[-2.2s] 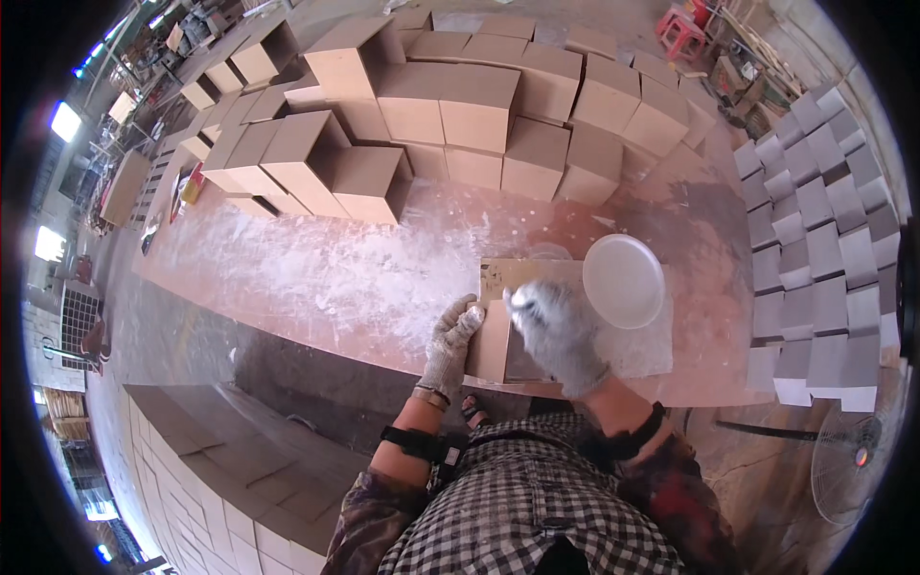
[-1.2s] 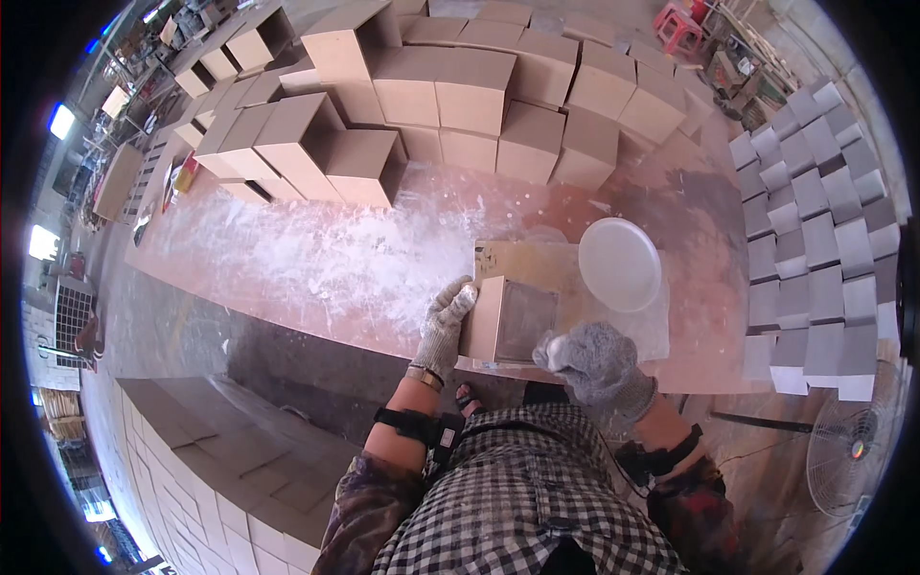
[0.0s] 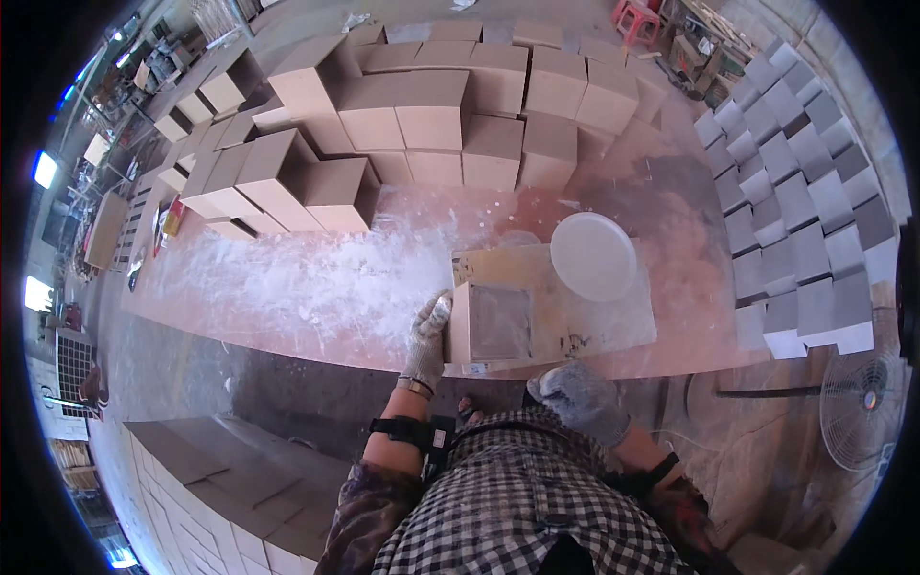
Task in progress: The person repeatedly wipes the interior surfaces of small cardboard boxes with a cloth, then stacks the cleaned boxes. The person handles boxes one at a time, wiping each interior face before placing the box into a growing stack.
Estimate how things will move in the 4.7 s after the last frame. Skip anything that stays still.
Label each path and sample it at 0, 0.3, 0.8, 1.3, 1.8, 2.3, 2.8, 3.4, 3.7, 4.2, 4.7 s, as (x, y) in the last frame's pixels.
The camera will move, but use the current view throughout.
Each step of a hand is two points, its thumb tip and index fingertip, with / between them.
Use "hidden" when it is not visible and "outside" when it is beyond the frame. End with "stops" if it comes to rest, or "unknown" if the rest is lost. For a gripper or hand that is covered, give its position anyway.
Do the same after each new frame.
small open-ended brown box: (490, 322) (486, 318) (485, 282) (514, 279) (506, 291) (516, 295) (509, 300) (511, 301) (513, 296) (515, 299) (491, 291)
small white wiping cloth: (539, 387) (570, 364) (589, 367) (590, 305) (540, 246) (546, 312) (554, 312) (564, 310) (569, 310) (546, 312) (554, 273)
left hand: (447, 301)/(458, 292) (454, 286)/(451, 267) (520, 312)/(509, 266) (529, 326)/(551, 300) (518, 339)/(523, 303) (510, 345)/(514, 323) (505, 345)/(512, 325) (507, 353)/(516, 326) (501, 352)/(515, 320) (472, 324)/(485, 308) (474, 337)/(483, 318)
right hand: (544, 393)/(550, 387) (568, 375)/(579, 372) (589, 378)/(599, 371) (589, 316)/(601, 308) (538, 255)/(549, 248) (553, 307)/(554, 305) (552, 299)/(554, 296) (556, 319)/(561, 318) (571, 319)/(577, 316) (548, 318)/(556, 312) (555, 275)/(566, 269)

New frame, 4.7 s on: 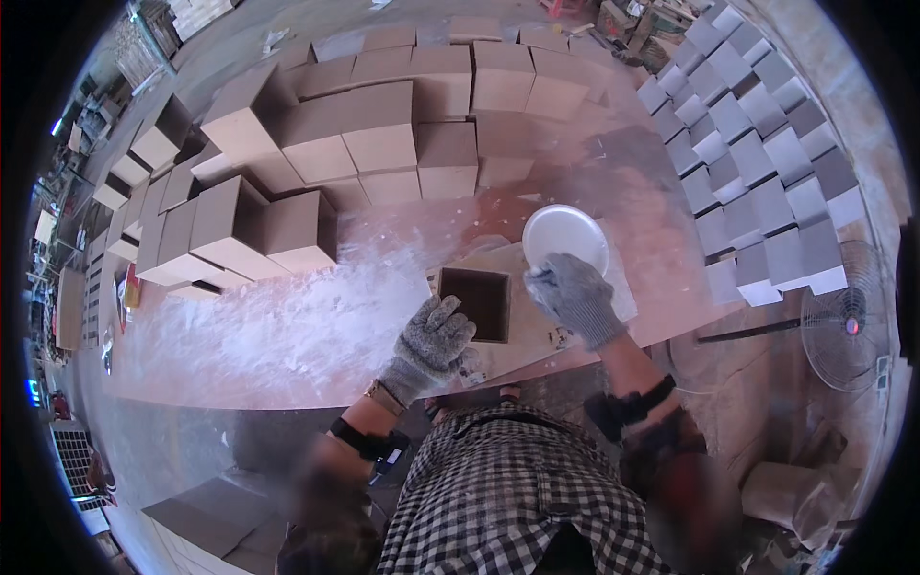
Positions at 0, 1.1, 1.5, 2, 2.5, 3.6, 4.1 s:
small white wiping cloth: (535, 276) (509, 366) (548, 294) (501, 326) hidden (508, 329) (548, 329)
left hand: (467, 352)/(473, 333) (474, 346)/(472, 335) (470, 352)/(481, 323) (476, 350)/(476, 343) (497, 358)/(490, 347) (477, 360)/(478, 341) (514, 356)/(505, 326)
right hand: (536, 278)/(545, 270) (519, 366)/(526, 361) (544, 301)/(553, 300) (506, 331)/(513, 321) (523, 347)/(526, 344) (512, 315)/(520, 316) (549, 333)/(553, 326)

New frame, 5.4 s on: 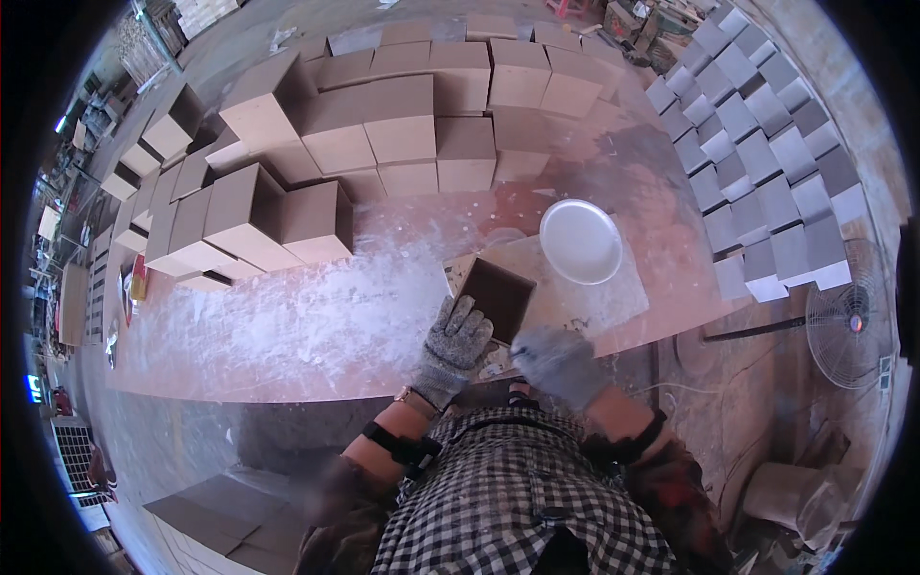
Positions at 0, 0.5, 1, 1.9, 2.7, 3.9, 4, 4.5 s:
small open-ended brown box: (494, 300) (488, 296) (508, 295) (522, 315) (521, 319) (520, 333) (494, 326) (519, 333)
small white wiping cloth: (517, 354) hidden hidden (601, 249) (606, 279) (492, 284) (498, 349) (484, 277)
left hand: (487, 350)/(487, 325) (501, 351)/(497, 329) (497, 320)/(491, 312) (515, 333)/(508, 332) (516, 342)/(507, 339) (512, 360)/(505, 352) (512, 361)/(503, 351) (520, 358)/(506, 349)
right hand: (518, 361)/(523, 354) (596, 321)/(586, 316) (620, 301)/(612, 289) (598, 251)/(600, 245) (627, 280)/(619, 261) (499, 307)/(497, 301) (504, 336)/(504, 329) (500, 295)/(491, 290)

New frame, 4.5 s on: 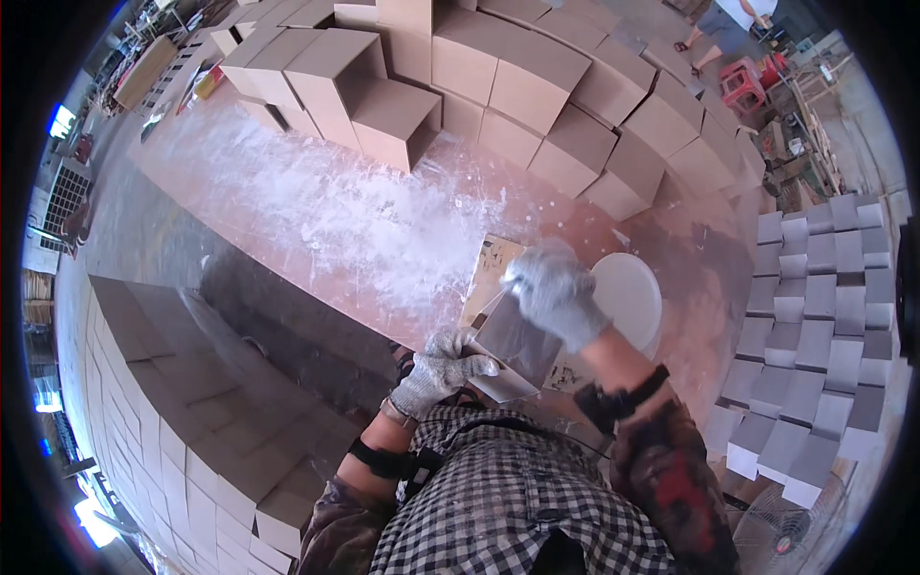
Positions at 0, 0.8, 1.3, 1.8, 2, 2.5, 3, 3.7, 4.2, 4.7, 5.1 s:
small open-ended brown box: (510, 346) (514, 340) (508, 337) (510, 343) (494, 330) (494, 326) (506, 350) (508, 344) stops
small white wiping cloth: (513, 273) (557, 309) (523, 375) (526, 309) (500, 347) (485, 362) (497, 289) (525, 278) (533, 360) (555, 302) (561, 311)
right hand: (517, 300)/(512, 289) (558, 331)/(556, 327) (537, 380)/(540, 373) (536, 320)/(531, 319) (521, 351)/(509, 346) (501, 360)/(503, 346) (508, 307)/(510, 299) (528, 286)/(532, 278) (541, 368)/(541, 364) (555, 308)/(558, 304) (565, 327)/(567, 317)

